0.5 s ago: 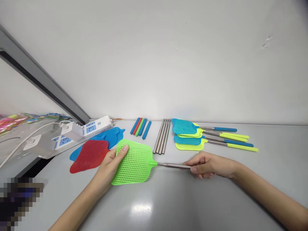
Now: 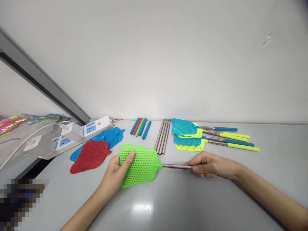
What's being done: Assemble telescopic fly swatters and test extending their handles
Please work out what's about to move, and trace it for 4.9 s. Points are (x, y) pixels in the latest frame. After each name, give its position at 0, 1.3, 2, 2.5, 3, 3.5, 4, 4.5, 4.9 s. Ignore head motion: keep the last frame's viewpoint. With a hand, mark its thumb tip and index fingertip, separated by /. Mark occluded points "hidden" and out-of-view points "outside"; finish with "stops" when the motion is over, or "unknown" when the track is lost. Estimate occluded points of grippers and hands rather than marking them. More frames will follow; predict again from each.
green fly swatter head with metal rod: (143, 166) (140, 166) (136, 168) (136, 168) (134, 173) (136, 175) stops
left hand: (137, 154)/(141, 154) (140, 155)/(143, 153) (130, 155)/(138, 153) (118, 143)/(132, 138) (109, 142)/(128, 135) (124, 152)/(134, 144) (131, 157)/(136, 149) (128, 156)/(134, 149) (130, 160)/(137, 152)
right hand: (195, 172)/(187, 175) (192, 170)/(183, 169) (192, 161)/(183, 159) (193, 160)/(185, 160) (195, 161)/(187, 160) stops

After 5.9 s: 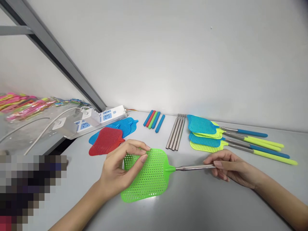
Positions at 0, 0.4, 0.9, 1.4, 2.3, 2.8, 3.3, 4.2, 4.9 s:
green fly swatter head with metal rod: (152, 173) (151, 172) (152, 170) (152, 170) (151, 162) (152, 163) (154, 165) (155, 166) (154, 163)
left hand: (143, 159)/(143, 157) (142, 158)/(144, 155) (143, 158)/(148, 165) (142, 157)/(151, 161) (128, 139)/(137, 125) (142, 143)/(147, 132) (151, 157)/(155, 148) (152, 156)/(155, 152) (150, 148)/(153, 143)
right hand: (214, 164)/(205, 163) (213, 165)/(204, 163) (212, 164)/(202, 162) (212, 164)/(202, 162) (212, 160)/(202, 158) (213, 165)/(199, 161) (213, 165)/(199, 162) (213, 166)/(199, 162) (210, 164)/(197, 161)

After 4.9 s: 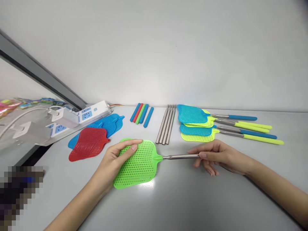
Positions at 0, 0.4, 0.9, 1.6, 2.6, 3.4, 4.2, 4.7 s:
green fly swatter head with metal rod: (141, 162) (139, 160) (137, 158) (142, 155) (144, 153) (141, 167) (138, 160) (140, 155)
green handle grip: (140, 114) (140, 114) (140, 114) (140, 114) (139, 117) hidden (209, 142) (209, 138)
left hand: (136, 147)/(140, 141) (133, 143)/(134, 133) (130, 141)/(132, 133) (133, 141)/(137, 134) (138, 139)/(142, 128) unknown
right hand: (201, 156)/(188, 154) (200, 154)/(188, 152) (200, 153)/(186, 151) (202, 152)/(188, 150) (202, 151)/(188, 147) (208, 155)/(193, 155) (209, 141)/(196, 147) (211, 134)/(199, 141)

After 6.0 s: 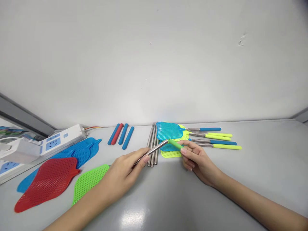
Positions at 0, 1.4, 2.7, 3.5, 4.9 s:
green fly swatter head with metal rod: (92, 181) (89, 183) (92, 186) (93, 188) (90, 181)
green handle grip: (179, 147) (184, 159) (178, 167) (178, 168) (183, 166)
left hand: (147, 160)/(155, 151) (152, 170)/(143, 182) (158, 176)/(151, 186) (158, 180)/(154, 188) (146, 182)/(144, 186)
right hand: (183, 150)/(180, 145) (188, 146)/(180, 150) (182, 152)/(176, 159) (181, 151)/(175, 158) (187, 152)/(180, 160)

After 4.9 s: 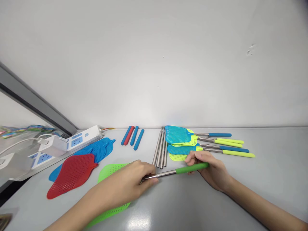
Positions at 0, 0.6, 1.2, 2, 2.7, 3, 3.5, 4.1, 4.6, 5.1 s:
green fly swatter head with metal rod: (111, 173) (113, 175) (115, 169) (117, 169) (118, 169) (114, 171) (114, 184) (121, 217) (125, 214) (123, 210)
green handle grip: (192, 168) (193, 172) (192, 170) (189, 170) (189, 171) (186, 172) (187, 175) (187, 177) stops
left hand: (158, 179)/(155, 184) (160, 181)/(161, 185) (162, 177)/(168, 176) (158, 176)/(158, 179) (158, 178)/(165, 173) (161, 170)/(163, 171) (162, 165)/(170, 152) (158, 166)/(170, 151) (161, 165)/(171, 151) (166, 175)/(170, 148)
right hand: (196, 155)/(190, 162) (197, 156)/(188, 165) (195, 153)/(188, 163) (192, 155)/(187, 167) (191, 155)/(186, 167) (189, 158)/(185, 168) (189, 157)/(185, 169) (189, 156)/(183, 167) stops

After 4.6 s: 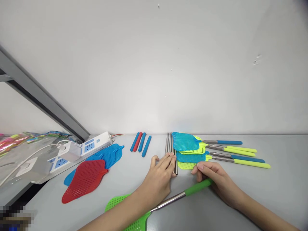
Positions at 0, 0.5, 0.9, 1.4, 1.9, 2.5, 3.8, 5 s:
green fly swatter head with metal rod: (137, 223) (134, 218) (134, 213) (136, 214) (137, 216) (133, 219) (125, 171) (125, 178)
green handle grip: (198, 187) (197, 187) (197, 186) (197, 186) (197, 186) (197, 186) (200, 172) (205, 177)
left hand: (170, 173)/(179, 158) (176, 184)/(178, 155) (170, 182)/(175, 156) (168, 173)/(176, 157) (164, 172)/(177, 157) (169, 171)/(177, 154) unknown
right hand: (199, 165)/(193, 175) (199, 165)/(192, 174) (198, 164)/(193, 174) (198, 164)/(192, 174) (198, 164)/(192, 174) (198, 164)/(192, 174) (204, 157)/(198, 161) (206, 161)/(203, 172)

